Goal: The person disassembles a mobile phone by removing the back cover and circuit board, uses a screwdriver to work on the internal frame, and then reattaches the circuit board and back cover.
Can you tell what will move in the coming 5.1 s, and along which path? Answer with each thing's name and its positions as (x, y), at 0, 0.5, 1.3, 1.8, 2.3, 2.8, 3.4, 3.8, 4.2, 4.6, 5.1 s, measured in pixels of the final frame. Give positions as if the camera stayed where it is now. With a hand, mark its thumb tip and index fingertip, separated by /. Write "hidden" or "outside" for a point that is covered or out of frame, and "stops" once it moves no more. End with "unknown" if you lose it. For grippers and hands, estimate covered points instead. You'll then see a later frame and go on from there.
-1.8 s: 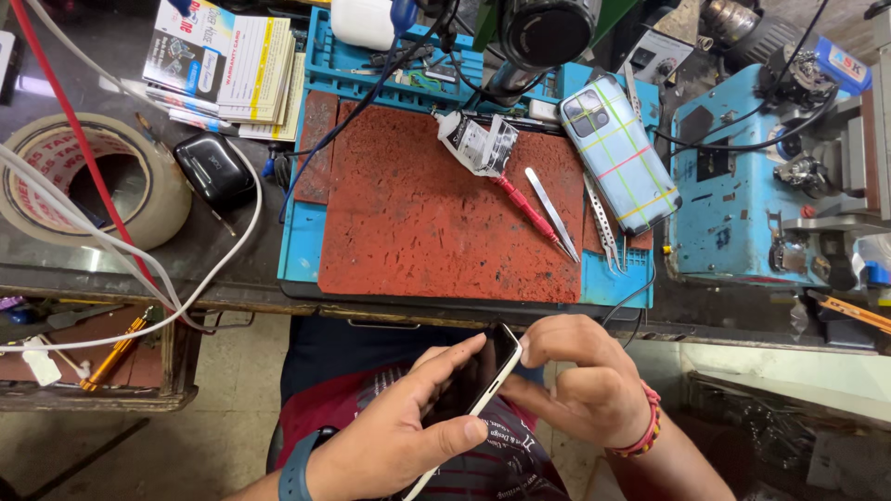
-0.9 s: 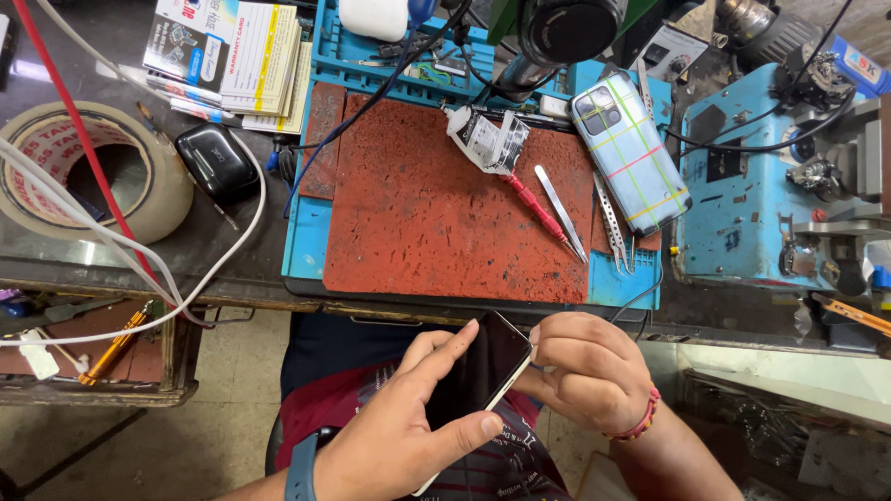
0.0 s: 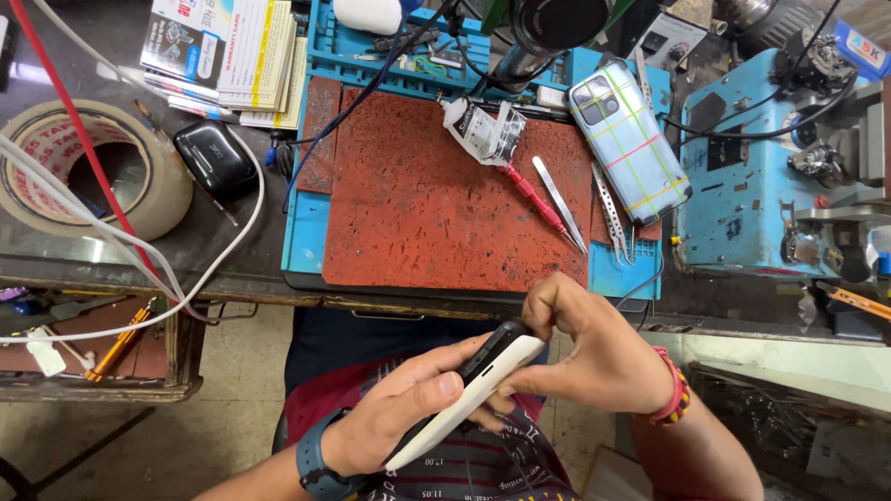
black phone body: (471, 373) (432, 311) (448, 261) (436, 249) (438, 242) stops
white phone back cover: (466, 401) (523, 412) (652, 161) stops
blue circuit board: hidden (440, 327) (435, 275) (443, 257) (467, 284) (459, 288) (449, 291) (451, 313) (447, 338) (446, 345) (437, 341)
left hand: (449, 377)/(506, 346) (383, 272)/(466, 258) (440, 205)/(430, 231) (425, 199)/(431, 190) (408, 287)/(412, 225) (430, 305)/(459, 265) (434, 314)/(463, 271) (433, 321)/(464, 281) (432, 351)/(455, 296) (430, 368)/(449, 296) (417, 340)/(444, 285)
right hand: (510, 381)/(543, 330) (586, 419)/(603, 397) (542, 265)/(550, 240) (447, 283)/(448, 227) (490, 294)/(496, 294) (485, 314)/(487, 302) (464, 308)/(452, 290) (467, 325)/(454, 305) (467, 358)/(454, 341) (464, 373)/(458, 355) (460, 357)/(435, 328)

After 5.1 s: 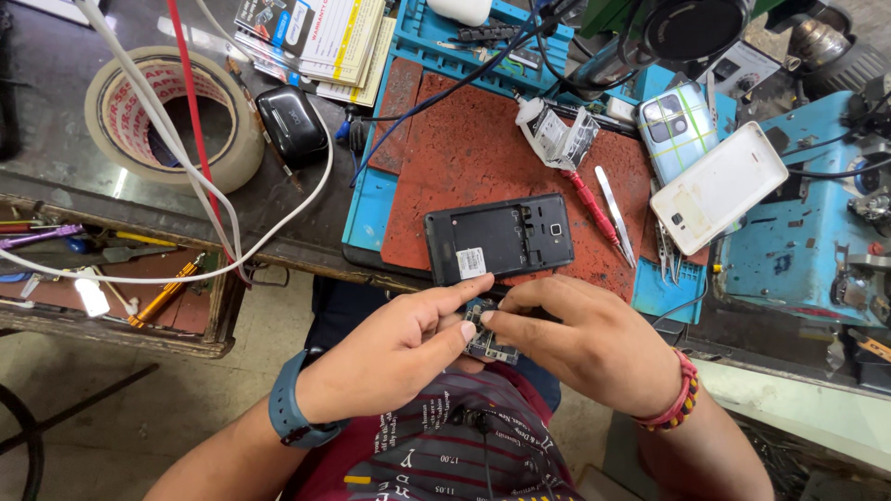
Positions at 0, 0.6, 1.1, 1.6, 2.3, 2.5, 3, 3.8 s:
blue circuit board: (489, 334) (478, 289) (473, 313) (462, 311) (468, 318) (472, 318) (531, 301) (518, 294)
left hand: (469, 331)/(496, 280) (454, 298)/(469, 236) (420, 260)/(485, 235) (390, 235)/(498, 218) (388, 247)/(496, 277) (391, 246)/(502, 282) (472, 288)/(515, 260) (470, 295)/(498, 283)
right hand: (511, 353)/(493, 321) (518, 250)/(518, 233) (501, 333)/(511, 319) (493, 336)/(507, 323) (468, 369)/(498, 328) (470, 374)/(505, 329) (569, 320)/(563, 301) (559, 307)/(539, 314)

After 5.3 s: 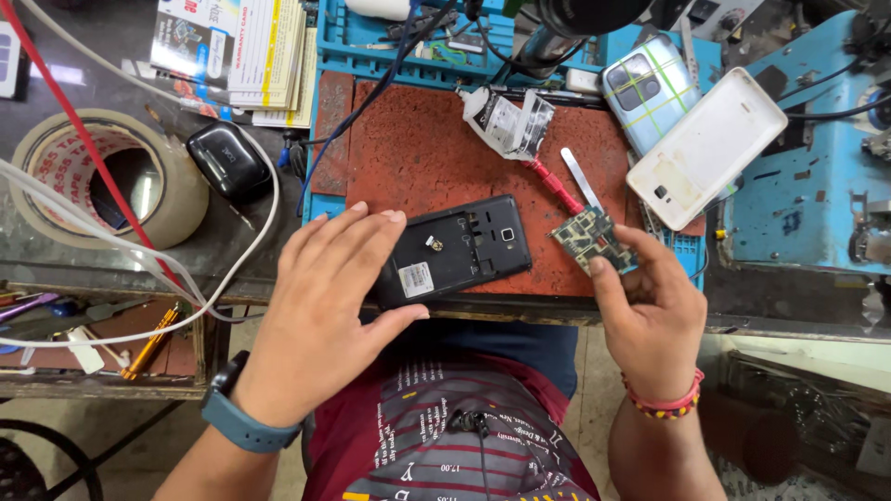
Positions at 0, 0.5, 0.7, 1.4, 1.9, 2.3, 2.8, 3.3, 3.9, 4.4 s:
black phone body: (448, 250) (436, 263) (428, 267) (418, 270) (390, 282) (391, 298) (408, 305) (407, 312) (411, 315) (414, 315)
red screwdriver: (557, 188) (557, 188) (557, 188) (557, 188) (557, 188) (583, 149) (620, 234) (534, 262) (518, 267) (518, 256)
small metal phone component: (433, 244) (433, 244) (425, 251) (520, 178) stops
left hand: (419, 313)/(396, 218) (421, 325)/(378, 217) (420, 333)/(351, 214) (411, 334)/(274, 204) (258, 219)/(317, 145) (340, 180)/(437, 176) (375, 187)/(467, 189) (394, 200)/(479, 209) (403, 205)/(473, 205) (398, 200)/(473, 201)
right hand: (598, 262)/(621, 231) (452, 274)/(461, 240) (427, 262)/(432, 239) (459, 312)/(445, 242) (527, 237)/(549, 184) (580, 177)/(607, 112) (673, 226)/(712, 224) (537, 265)/(600, 289) (529, 279)/(542, 262) (538, 284)/(533, 255)

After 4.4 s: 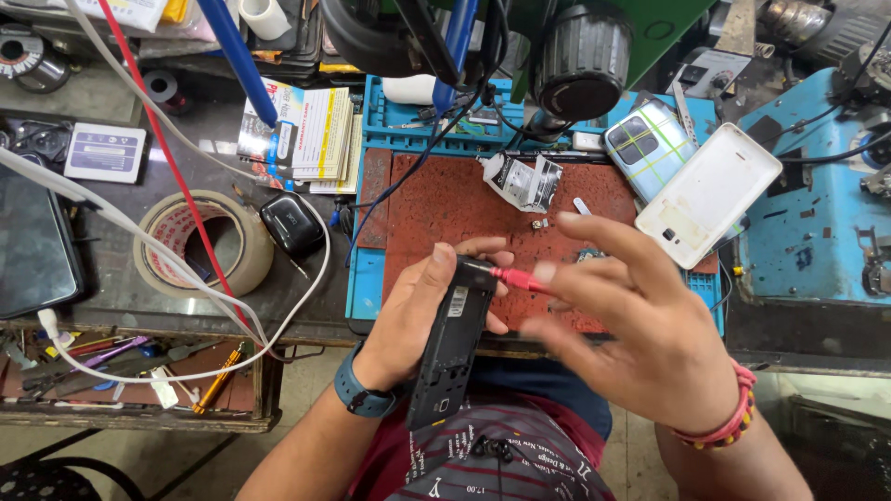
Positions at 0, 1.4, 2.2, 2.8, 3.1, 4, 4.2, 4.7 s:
black phone body: (451, 342) (464, 357) (500, 377) (521, 372) (516, 390) (481, 427) (480, 443) (480, 411)
red screwdriver: (536, 284) (547, 295) (617, 388) (605, 415) (602, 445) (543, 425) (572, 421) (652, 408)
left hand: (438, 244)/(499, 245) (446, 268)/(495, 238) (509, 459)/(526, 337) (507, 411)/(539, 341) (520, 425)/(549, 349) (484, 345)/(536, 407) (488, 349)/(523, 420) (476, 327)/(538, 353)
right hand: (556, 311)/(549, 284) (536, 298)/(532, 265) (524, 382)/(597, 372) (536, 388)/(595, 388) (531, 417)/(583, 409) (524, 414)/(542, 387) (531, 423)/(528, 400) (622, 443)/(621, 420)

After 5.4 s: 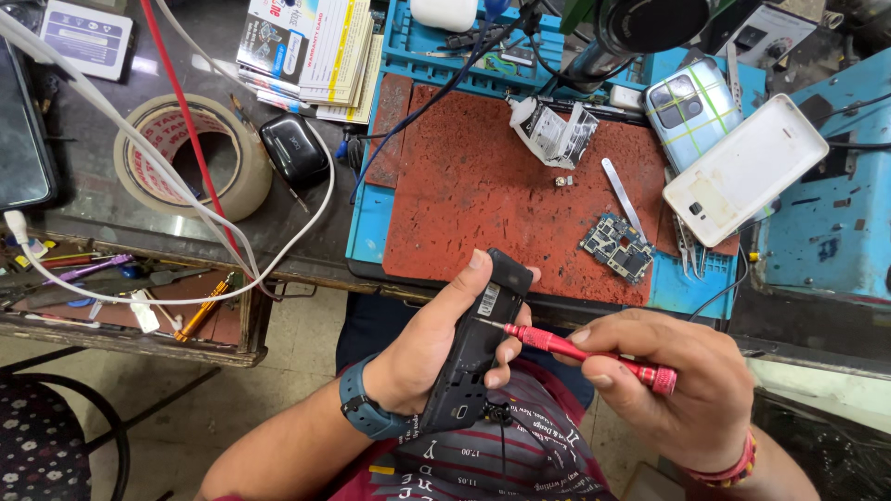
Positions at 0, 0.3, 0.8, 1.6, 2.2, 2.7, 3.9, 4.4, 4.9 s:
black phone body: (475, 342) (474, 341) (479, 342) (478, 302) (482, 305) (467, 334) (481, 367) (482, 378) (493, 354)
red screwdriver: (578, 352) (572, 346) (546, 336) (580, 252) (501, 316) (567, 224) (538, 357) (518, 396) (485, 429)
left hand: (472, 254)/(534, 278) (470, 257)/(525, 272) (474, 255)/(524, 283) (453, 204)/(530, 239) (466, 205)/(533, 243) (445, 236)/(528, 272) (498, 275)/(532, 324) (498, 286)/(549, 298) (502, 275)/(552, 291)
right hand: (587, 359)/(595, 338) (578, 365)/(591, 341) (569, 375)/(560, 315) (594, 290)/(586, 265) (518, 304)/(485, 269) (544, 239)/(544, 222) (531, 339)/(535, 315) (538, 373)/(544, 347) (505, 407)/(526, 391)

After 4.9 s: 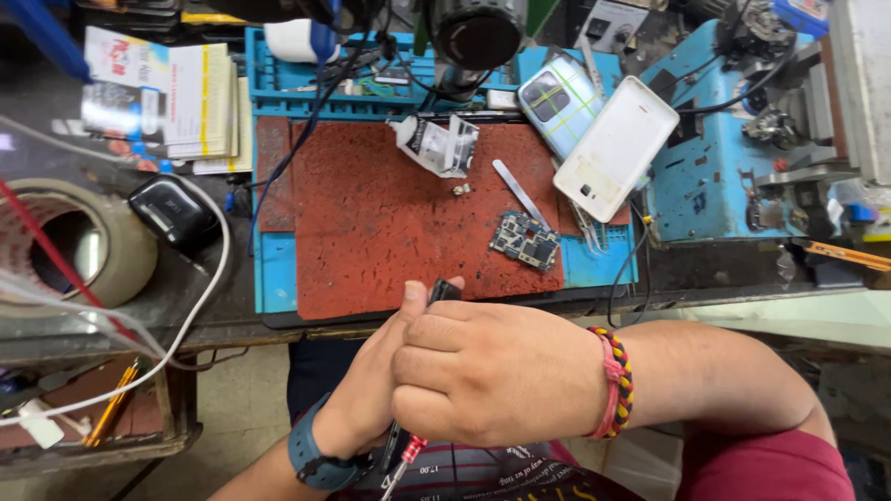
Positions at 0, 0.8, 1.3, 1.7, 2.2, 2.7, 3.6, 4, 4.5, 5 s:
black phone body: (415, 369) (396, 358) (394, 330) (393, 324) (392, 322) (377, 313) (392, 301) (374, 310) (262, 297) (347, 260)
red screwdriver: (412, 448) (437, 280) (447, 237) (462, 215) (473, 226) (504, 234) (468, 220) (416, 210) (339, 274) (477, 300)
left hand: (410, 288)/(466, 290) (364, 277)/(444, 280) (333, 250)/(423, 267) (330, 256)/(427, 237) (326, 260)/(412, 227) (295, 255)/(392, 223) (327, 292)/(384, 201) (300, 292)/(362, 217) (216, 275)/(258, 207) (262, 231)/(329, 170)
right hand: (430, 419)/(443, 399) (416, 338)/(436, 277) (419, 281)/(437, 244) (419, 274)/(461, 232) (420, 266)/(455, 241) (473, 256)/(500, 256) (417, 270)/(460, 240) (394, 287)/(389, 235) (322, 335)/(354, 311) (405, 360)/(460, 309)

